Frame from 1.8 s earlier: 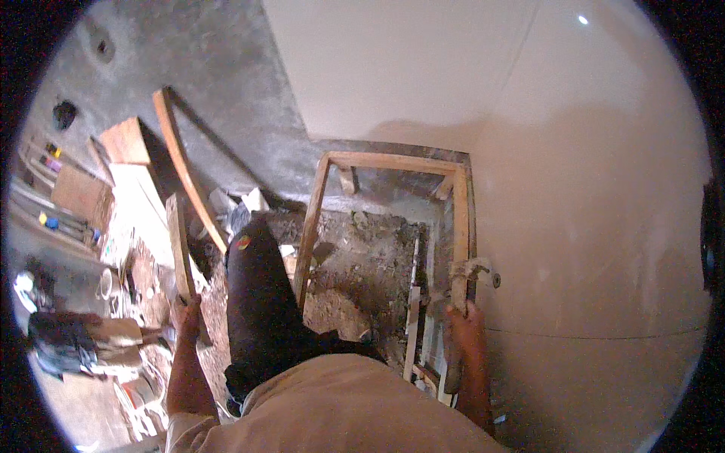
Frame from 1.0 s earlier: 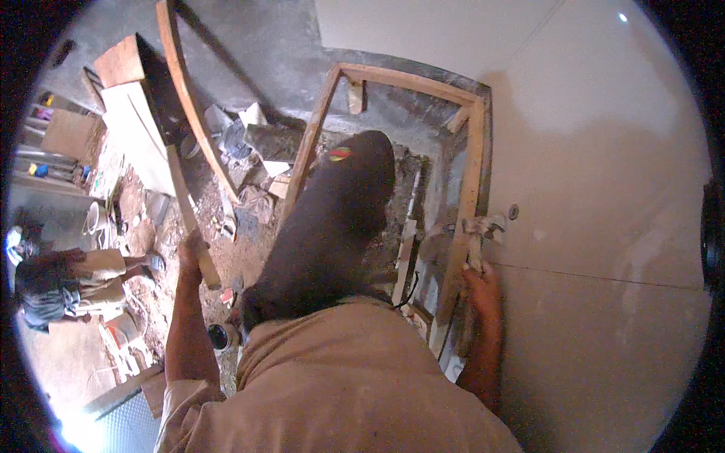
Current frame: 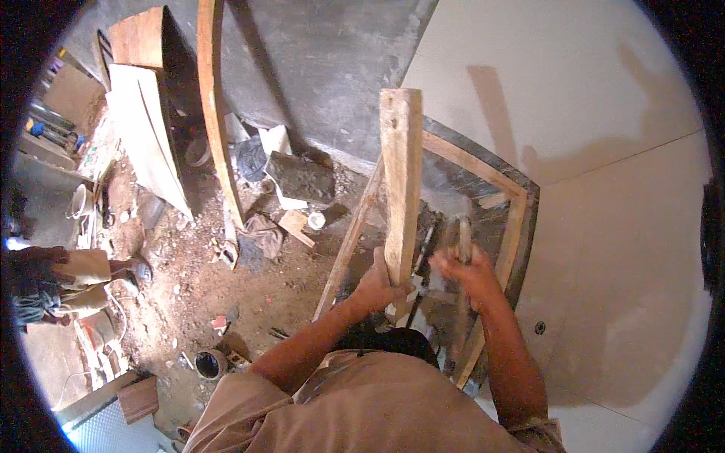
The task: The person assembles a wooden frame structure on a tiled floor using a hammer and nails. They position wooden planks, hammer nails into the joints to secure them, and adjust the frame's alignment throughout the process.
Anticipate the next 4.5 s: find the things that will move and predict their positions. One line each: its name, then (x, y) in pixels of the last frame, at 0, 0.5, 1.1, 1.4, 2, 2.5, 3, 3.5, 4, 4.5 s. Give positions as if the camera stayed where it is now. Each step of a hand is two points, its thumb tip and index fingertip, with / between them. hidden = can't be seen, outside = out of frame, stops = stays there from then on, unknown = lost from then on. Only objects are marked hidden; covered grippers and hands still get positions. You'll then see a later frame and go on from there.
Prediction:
short wooden plank: (401, 198) (406, 208) (401, 255) (403, 254) (418, 282) (413, 283) (415, 286) (407, 282) stops
hatchet with wooden handle: (464, 258) (506, 215) (441, 233) (457, 255) (452, 278) (446, 276) (453, 279) (442, 273) (439, 278) (416, 217)
left hand: (406, 286)/(380, 249) (368, 266)/(358, 238) (378, 266)/(375, 249) (415, 299)/(401, 289) (391, 266)/(389, 267) (366, 260)/(367, 259) (356, 259)/(361, 257) (346, 256)/(353, 255) (358, 257)/(362, 258) (359, 256)/(361, 257)
right hand: (439, 263)/(444, 254) (475, 217)/(489, 195) (447, 264)/(436, 233) (450, 278)/(446, 254) (453, 299)/(448, 281) (447, 298)/(444, 284) (453, 302)/(450, 286) (447, 295)/(442, 281) (444, 303)/(445, 288) (420, 231)/(420, 224)

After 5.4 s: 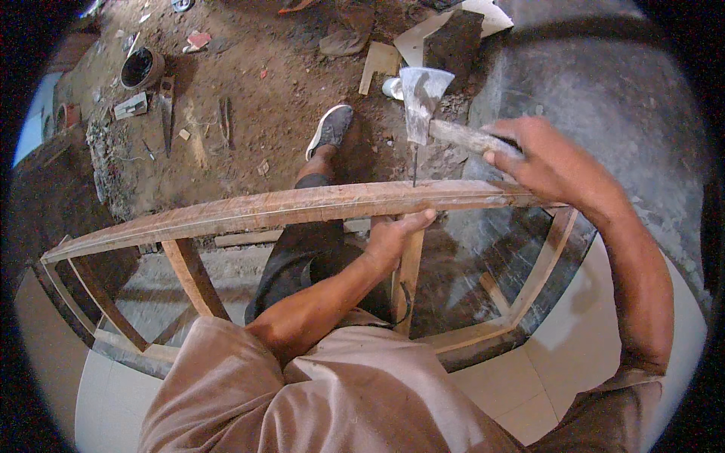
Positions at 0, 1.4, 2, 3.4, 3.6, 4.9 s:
hatchet with wooden handle: (467, 137) (578, 92) (573, 73) (467, 142) (509, 50) (510, 85)
right hand: (491, 152)/(487, 137) (527, 32)/(523, 26) (524, 25)/(522, 22) (500, 146)/(499, 131) (545, 73)/(544, 71) (516, 108)/(514, 94)

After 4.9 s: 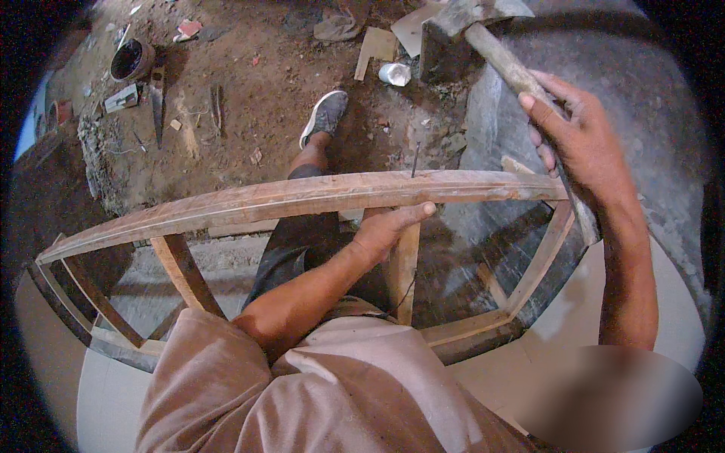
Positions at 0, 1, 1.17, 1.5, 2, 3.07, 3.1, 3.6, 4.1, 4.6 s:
hatchet with wooden handle: (515, 75) (481, 91) (626, 96) (491, 114) (497, 80) (451, 285) (446, 284) (423, 282) (425, 281) (427, 278)
left hand: (429, 211)/(420, 193) (433, 209)/(426, 190) (432, 210)/(424, 192) (430, 211)/(423, 193) (429, 212)/(425, 191) (428, 209)/(425, 198) (428, 207)/(424, 198) (421, 216)/(409, 199) (425, 214)/(410, 202) (423, 251)/(416, 232)
right hand: (523, 99)/(520, 84) (528, 107)/(527, 91) (578, 23)/(573, 23) (525, 111)/(523, 88) (544, 86)/(544, 75) (424, 309)/(430, 294) (419, 309)/(425, 295) (399, 312)/(407, 294) (401, 313)/(407, 292) (401, 311)/(411, 289)

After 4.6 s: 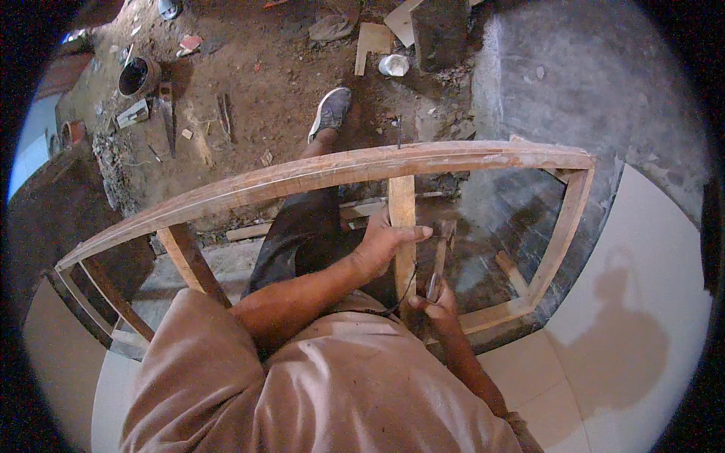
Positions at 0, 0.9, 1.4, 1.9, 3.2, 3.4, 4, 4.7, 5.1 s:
hatchet with wooden handle: (438, 264) (454, 108) (480, 44) (488, 41) (596, 25) (454, 81) (445, 142) (437, 140) (455, 112)
right hand: (412, 300)/(424, 277) (492, 124)/(488, 96) (516, 84)/(511, 54) (512, 71)/(511, 45) outside (490, 116)/(498, 85) (426, 186)/(445, 173) (426, 183)/(445, 171) (491, 147)/(494, 118)

